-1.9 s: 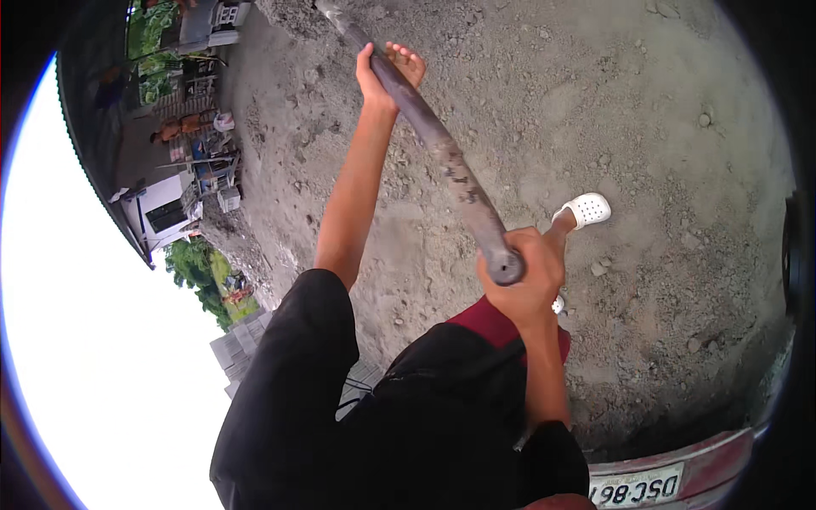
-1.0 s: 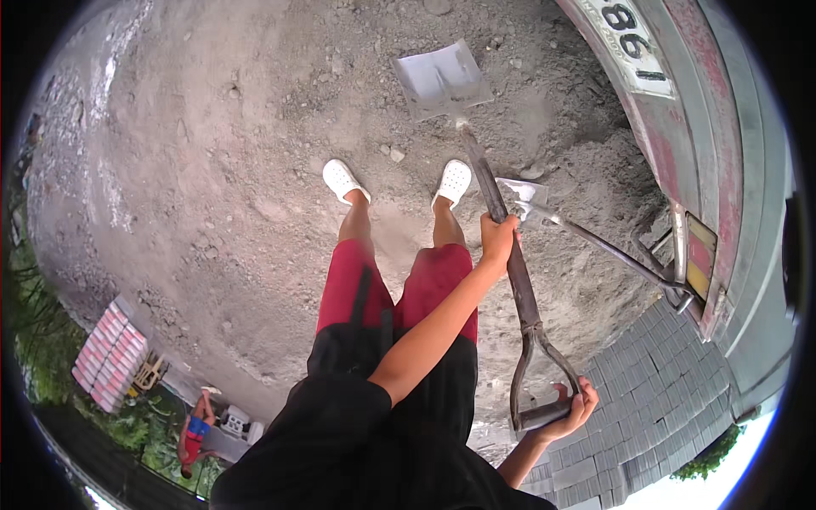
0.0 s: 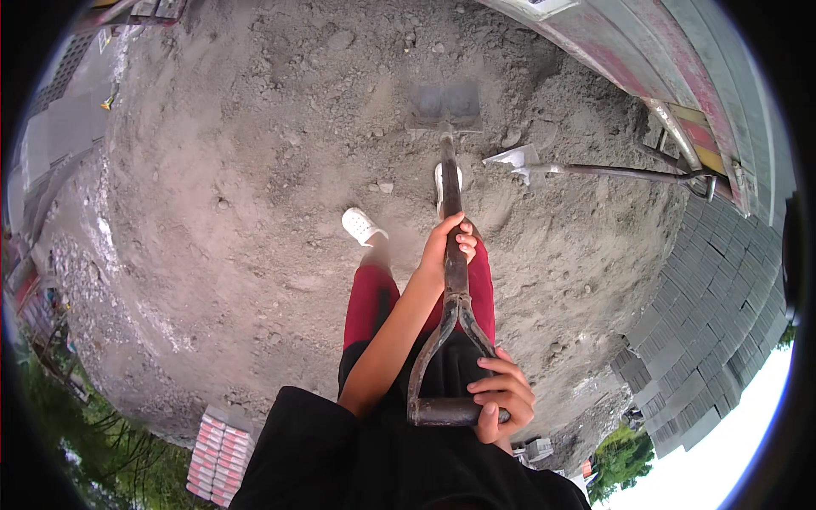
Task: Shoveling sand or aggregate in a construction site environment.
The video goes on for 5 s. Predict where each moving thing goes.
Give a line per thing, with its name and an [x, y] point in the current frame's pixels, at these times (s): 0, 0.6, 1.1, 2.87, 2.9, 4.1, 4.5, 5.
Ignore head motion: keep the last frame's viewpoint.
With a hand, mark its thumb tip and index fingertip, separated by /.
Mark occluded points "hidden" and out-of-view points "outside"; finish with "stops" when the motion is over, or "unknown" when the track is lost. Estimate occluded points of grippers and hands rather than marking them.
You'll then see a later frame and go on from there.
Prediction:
metal shovel with D-handle: [451, 204] [432, 145] [399, 183] [433, 193] [435, 189] [506, 227] [506, 235] [457, 209]
left hand: [460, 214]/[462, 224] [455, 154]/[453, 160] [369, 247]/[378, 237] [425, 211]/[419, 202] [431, 209]/[422, 199] [480, 174]/[478, 180] [479, 187]/[476, 188] [454, 197]/[456, 199]
right hand: [489, 405]/[483, 403] [470, 276]/[466, 290] [392, 300]/[396, 280] [428, 308]/[434, 297] [437, 311]/[442, 299] [539, 328]/[538, 333] [550, 329]/[548, 335] [616, 272]/[614, 279]

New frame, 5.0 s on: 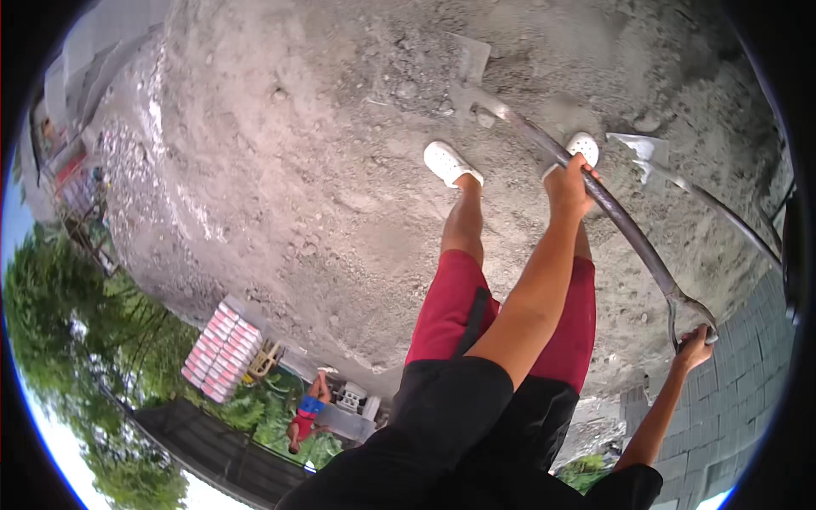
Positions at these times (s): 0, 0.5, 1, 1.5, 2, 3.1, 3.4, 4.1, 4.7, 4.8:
metal shovel with D-handle: [567, 163] [292, 261] [332, 328] [395, 274] [414, 264] [421, 249] [454, 242] [474, 234] [485, 191] [479, 191]
left hand: [571, 146]/[572, 150] [280, 274]/[286, 275] [332, 333]/[360, 321] [163, 421]/[131, 378] [177, 472]/[143, 428] [169, 471]/[134, 422] [136, 461]/[97, 399] unknown
right hand: [703, 312]/[698, 318] [378, 156]/[377, 150] [364, 312]/[363, 297] [468, 286]/[472, 260] [478, 270]/[490, 253] [501, 237]/[506, 222] [508, 237]/[519, 212] [492, 235]/[500, 220] [495, 178]/[501, 178] [483, 175]/[491, 175]

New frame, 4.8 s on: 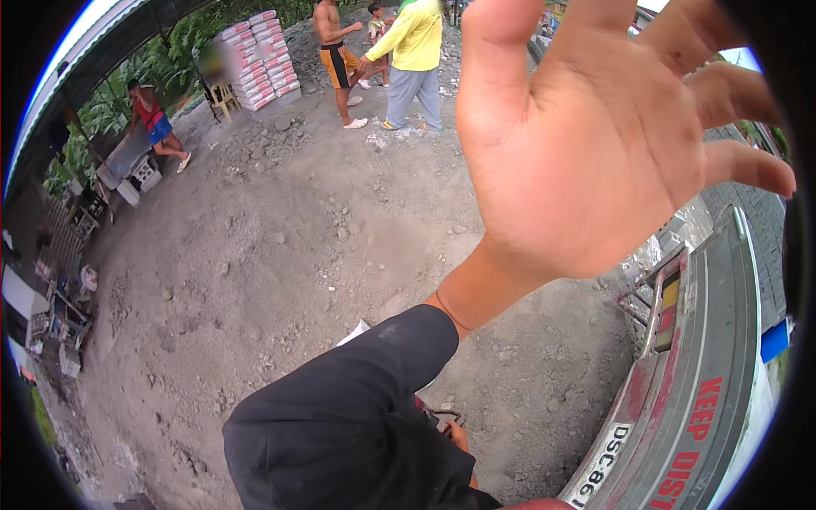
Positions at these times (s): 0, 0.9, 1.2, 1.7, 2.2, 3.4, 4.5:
metal shovel with D-handle: [436, 414] [418, 388] [401, 416] [389, 435] [385, 432] stops
left hand: [443, 17]/outside [457, 452]/[469, 447] [368, 489]/[385, 477] outside outside outside/[344, 505] unknown
right hand: [448, 418]/[446, 421] [468, 393]/[468, 394] [422, 413]/[426, 413] [421, 433]/[420, 440] [395, 440]/[392, 444] [413, 434]/[406, 439] [404, 439]/[398, 441]

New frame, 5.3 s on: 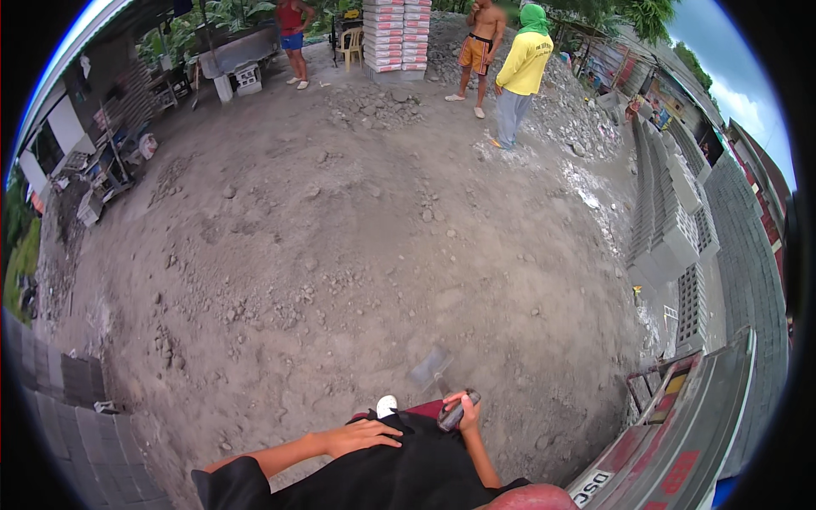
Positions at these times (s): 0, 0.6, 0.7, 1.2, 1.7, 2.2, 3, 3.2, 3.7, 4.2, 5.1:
right hand: [464, 398]/[450, 401] [466, 399]/[453, 401] [466, 400]/[453, 401] [467, 400]/[453, 402] [465, 397]/[451, 399] [466, 398]/[452, 401] [469, 401]/[455, 403] [473, 402]/[458, 404] [476, 405]/[461, 407] [488, 409]/[471, 411] [492, 411]/[476, 412]

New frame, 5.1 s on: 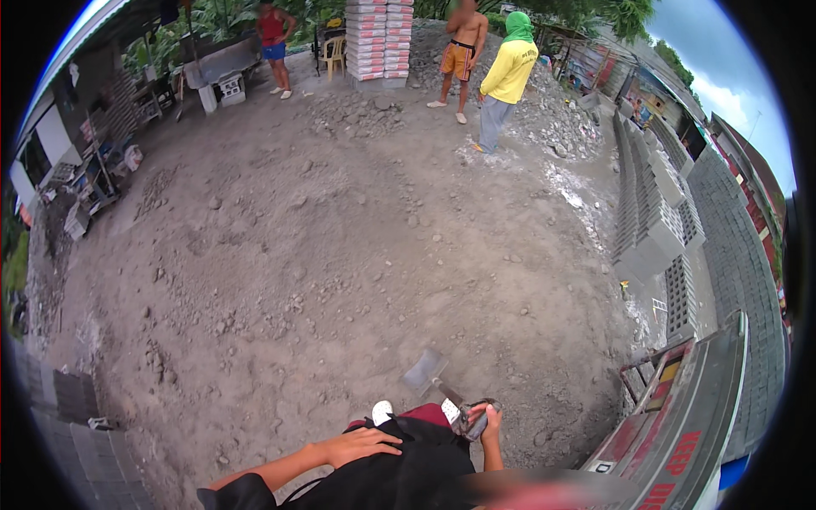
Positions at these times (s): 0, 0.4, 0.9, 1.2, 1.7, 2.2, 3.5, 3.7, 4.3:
metal shovel with D-handle: [449, 393] [449, 389] [464, 398] [518, 452] [523, 478] [527, 506] outside stops
left hand: [374, 467]/[399, 451] [377, 465]/[400, 452] [374, 475]/[398, 461] [375, 409]/[389, 391] [477, 483]/[481, 474] [508, 496]/[511, 489] [516, 485]/[519, 483] [511, 488]/[515, 486] [508, 472]/[511, 470]
right hand: [490, 406]/[474, 409] [491, 408]/[476, 410] [508, 412]/[498, 422] [563, 454]/[556, 462] [547, 490]/[556, 488] outside outside outside [515, 491]/[515, 493]

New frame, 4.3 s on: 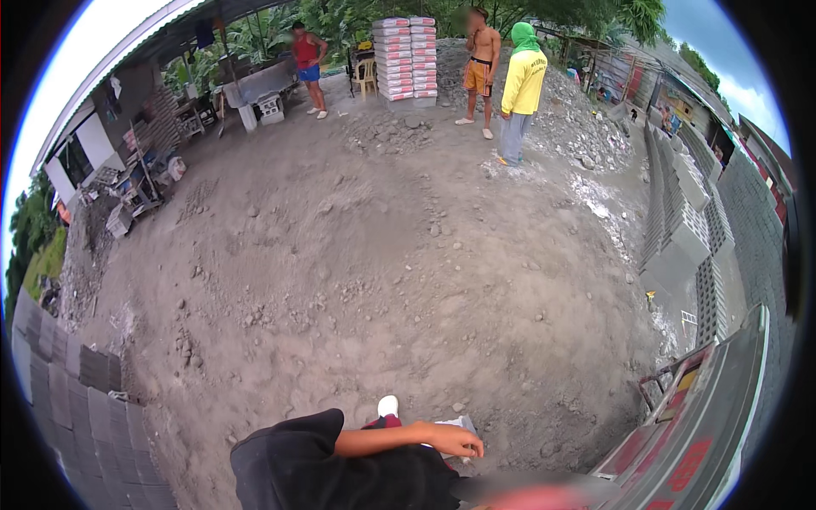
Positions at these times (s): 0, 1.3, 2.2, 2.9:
left hand: [473, 456]/[479, 456] [437, 389]/[435, 393] [428, 392]/[428, 396] [477, 278]/[488, 232]
right hand: [501, 495]/[502, 497] [403, 409]/[401, 403] [460, 426]/[461, 427] [511, 310]/[526, 268]

